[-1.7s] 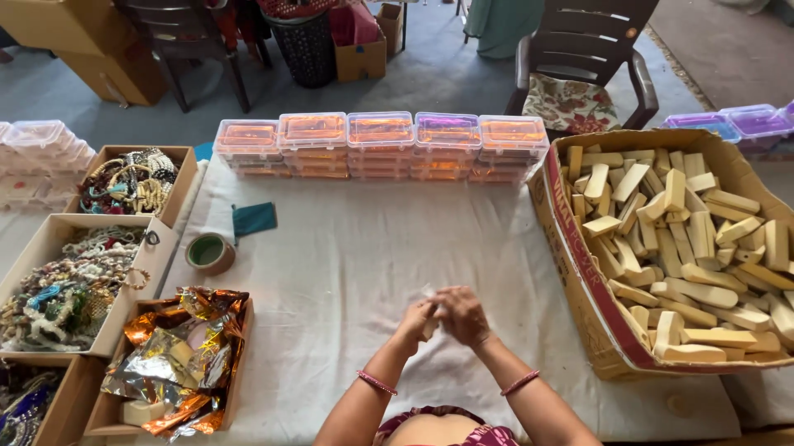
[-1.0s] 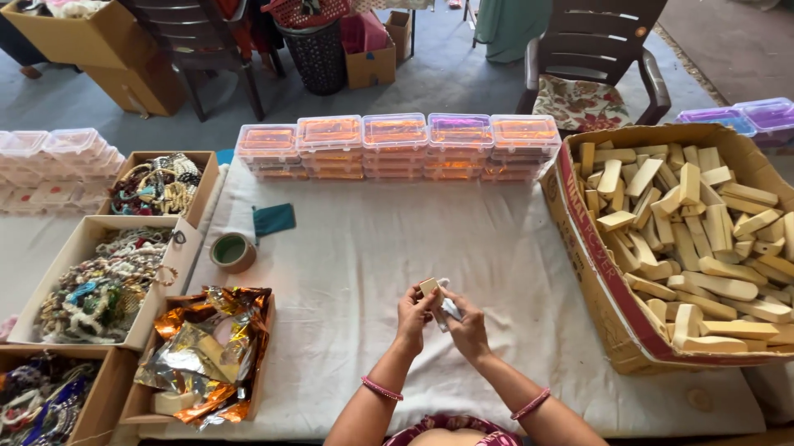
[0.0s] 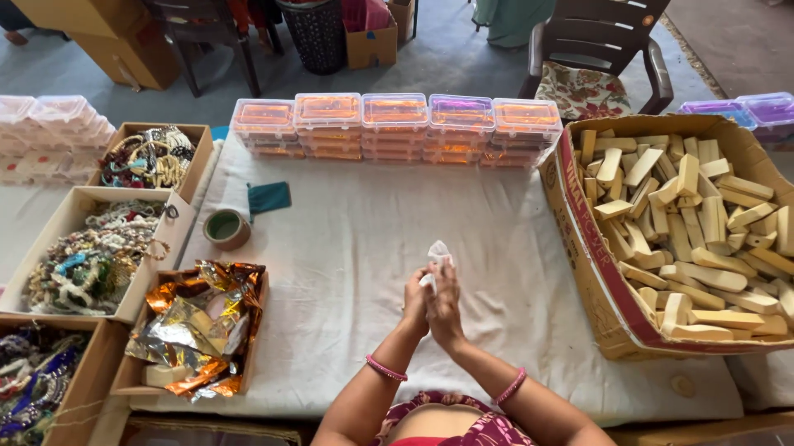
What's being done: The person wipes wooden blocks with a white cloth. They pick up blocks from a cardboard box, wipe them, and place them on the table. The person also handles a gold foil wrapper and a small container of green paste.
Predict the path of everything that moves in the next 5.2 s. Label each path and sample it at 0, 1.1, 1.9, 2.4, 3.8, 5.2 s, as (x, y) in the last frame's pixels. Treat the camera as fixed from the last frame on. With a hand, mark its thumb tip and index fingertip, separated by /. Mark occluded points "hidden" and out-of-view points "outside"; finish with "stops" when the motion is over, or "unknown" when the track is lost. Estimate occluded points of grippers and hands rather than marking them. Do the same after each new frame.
white cloth: (435, 263) (481, 255) (403, 265) (448, 262) (449, 257) (444, 281)
pale wooden block: hidden (467, 298) (445, 281) (430, 269) (439, 286) (439, 270)
left hand: (432, 271)/(439, 269) (460, 267)/(473, 267) (395, 262)/(418, 263) (465, 283)/(457, 277) (445, 276)/(453, 287) (423, 284)/(414, 274)
right hand: (429, 284)/(435, 263) (477, 248)/(480, 240) (399, 285)/(398, 271) (457, 254)/(448, 251) (455, 273)/(454, 249) (437, 294)/(445, 274)

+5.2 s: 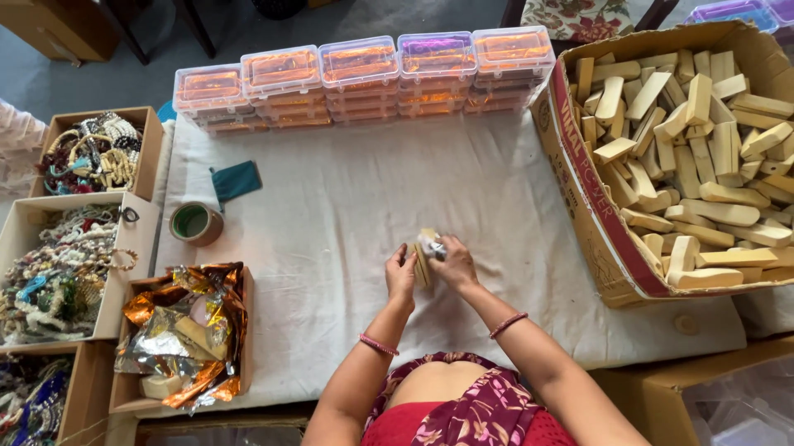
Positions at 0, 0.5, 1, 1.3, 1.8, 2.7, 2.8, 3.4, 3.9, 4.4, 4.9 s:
white cloth: (435, 248) (425, 236) (466, 243) (428, 235) (425, 232) (422, 240) (444, 237) (424, 233) (468, 243) (478, 235) (430, 233)
pale wooden block: (418, 266) (410, 248) (408, 236) (416, 264) hidden hidden hidden hidden (419, 258) hidden hidden
pale wooden block: (428, 238) (441, 243) (453, 248) (458, 257) (467, 273) (422, 274) (423, 261) (443, 265) (461, 268) (468, 267) (454, 264)
left hand: (414, 252)/(405, 241) (428, 239)/(437, 229) (427, 259)/(417, 230) (411, 237)/(421, 228) (398, 234)/(431, 234) (424, 253)/(431, 245) (418, 249)/(422, 240) (428, 249)/(440, 234) (464, 258)/(466, 248) (457, 257)/(454, 242) (426, 241)/(441, 235)
right hand: (429, 262)/(435, 240) (431, 255)/(435, 228) (463, 241)/(463, 234) (425, 265)/(425, 238) (418, 263)/(415, 239) (426, 248)/(423, 238) (444, 241)/(442, 233) (417, 269)/(423, 234) (484, 227)/(467, 228) (480, 233)/(474, 235) (423, 260)/(425, 231)

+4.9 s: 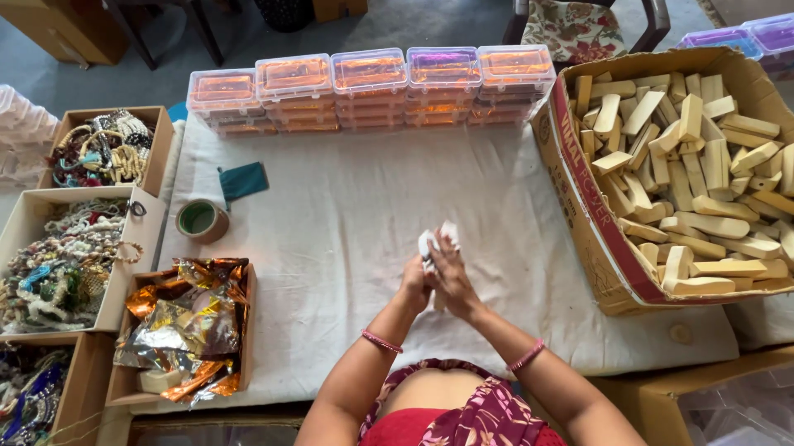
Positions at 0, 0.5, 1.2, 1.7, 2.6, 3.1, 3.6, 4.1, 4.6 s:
white cloth: (434, 243) (448, 224) (440, 276) (445, 234) (437, 260) (437, 241) (440, 230) (458, 267) (430, 262)
pale wooden block: (456, 275) (441, 271) (427, 267) (434, 283) (425, 282) (439, 287) (426, 281) (415, 276) hidden
left hand: (429, 251)/(443, 246) (437, 244)/(448, 238) (404, 256)/(413, 257) (427, 258)/(445, 256) (429, 294)/(415, 256) (434, 258)/(442, 248) (436, 254)/(444, 247) (407, 263)/(420, 264) (429, 290)/(418, 252)
right hand: (427, 269)/(429, 241) (447, 231)/(446, 221) (425, 275)/(433, 264) (434, 257)/(445, 229) (434, 280)/(437, 260) (438, 264)/(440, 236) (429, 258)/(438, 239) (452, 294)/(450, 278) (433, 284)/(431, 266)

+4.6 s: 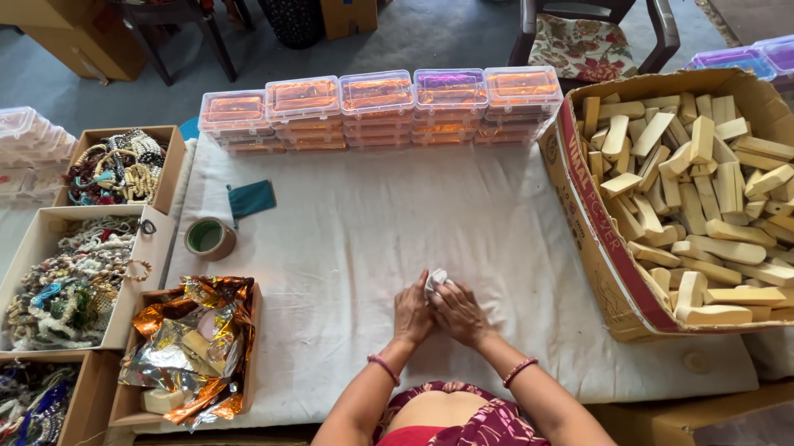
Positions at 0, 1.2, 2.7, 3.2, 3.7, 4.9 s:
white cloth: (435, 281) (451, 264) (433, 280) (439, 284) (443, 260) (416, 272)
pale wooden block: hidden (426, 281) hidden (427, 292) hidden (488, 261)
left hand: (433, 308)/(423, 270) (432, 303)/(420, 265) (423, 290)/(433, 291) (420, 292)/(430, 295) (426, 293)/(429, 285) (409, 290)/(420, 306)
right hand: (438, 303)/(436, 285) (449, 284)/(440, 266) (434, 290)/(433, 274) (425, 291)/(427, 261) (420, 295)/(420, 268) (421, 292)/(417, 272)

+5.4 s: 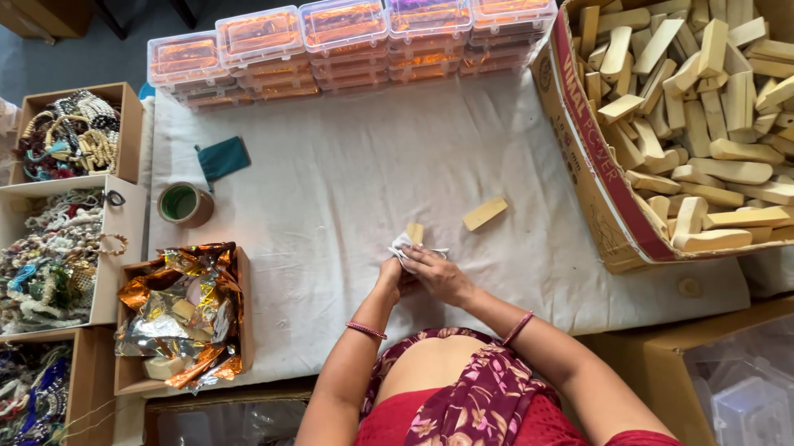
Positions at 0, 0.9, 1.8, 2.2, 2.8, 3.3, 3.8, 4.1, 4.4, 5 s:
white cloth: (406, 248) (420, 249) (422, 248) (438, 232) (454, 223) (454, 212) (432, 234) (433, 237) (482, 221) (440, 237)
pale wooden block: (413, 238) (398, 227) (398, 227) (398, 227) (398, 227) (417, 234) (416, 228) (414, 224) (414, 221) (405, 225)
pale wooden block: (485, 213) hidden (436, 243) (418, 266) (404, 281) (404, 281) (404, 281) (404, 281) (444, 251) hidden
left hand: (405, 251)/(417, 255) (398, 239)/(429, 245) (395, 242)/(425, 243) (403, 243)/(433, 247) (430, 256)/(421, 232) (409, 249)/(410, 240) (420, 263)/(416, 226) (418, 264)/(416, 229) (435, 251)/(434, 224) (433, 244)/(438, 250)
right hand: (418, 273)/(404, 256) (428, 263)/(422, 238) (428, 273)/(422, 247) (443, 249)/(435, 228) (456, 250)/(453, 235) (461, 226)/(453, 214) (434, 259)/(422, 246) (441, 254)/(430, 246) (481, 240)/(474, 230) (442, 262)/(437, 236)

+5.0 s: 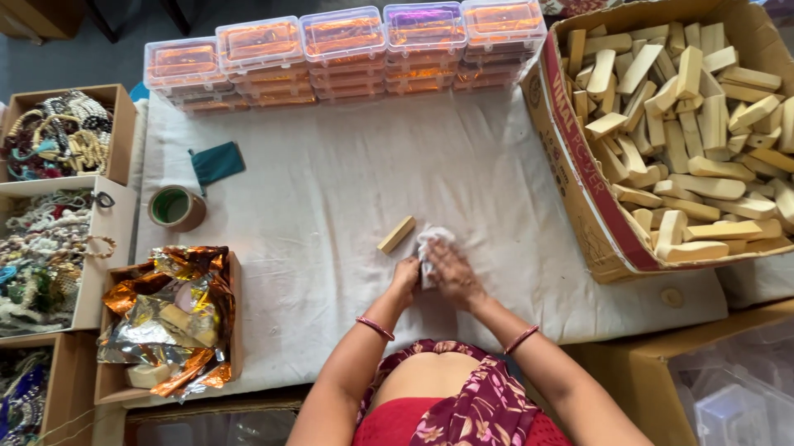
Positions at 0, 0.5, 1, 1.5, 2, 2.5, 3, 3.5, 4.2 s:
white cloth: (432, 248) (434, 236) (422, 288) (425, 245) (432, 249) (456, 218) (421, 253) (437, 225) (427, 266)
pale wooden block: (396, 234) (396, 234) (396, 234) (396, 234) (401, 236) (409, 254) (410, 249) (431, 270) (406, 252)
pale wooden block: hidden hidden (426, 248) (431, 243) (412, 271) (475, 226) (475, 224) (475, 224) hidden
left hand: (423, 255)/(428, 261) (422, 259)/(431, 257) (411, 248)/(428, 260) (416, 251)/(427, 252) (397, 252)/(390, 237) (398, 268)/(396, 254) (402, 239)/(404, 234) (424, 243)/(439, 249) (392, 241)/(401, 238)
right hand: (433, 272)/(428, 246) (416, 282)/(419, 246) (434, 287)/(420, 275) (430, 265)/(423, 255) (447, 274)/(428, 269) (458, 248)/(444, 240) (425, 274)/(421, 259) (444, 256)/(435, 238) (422, 275)/(422, 265)

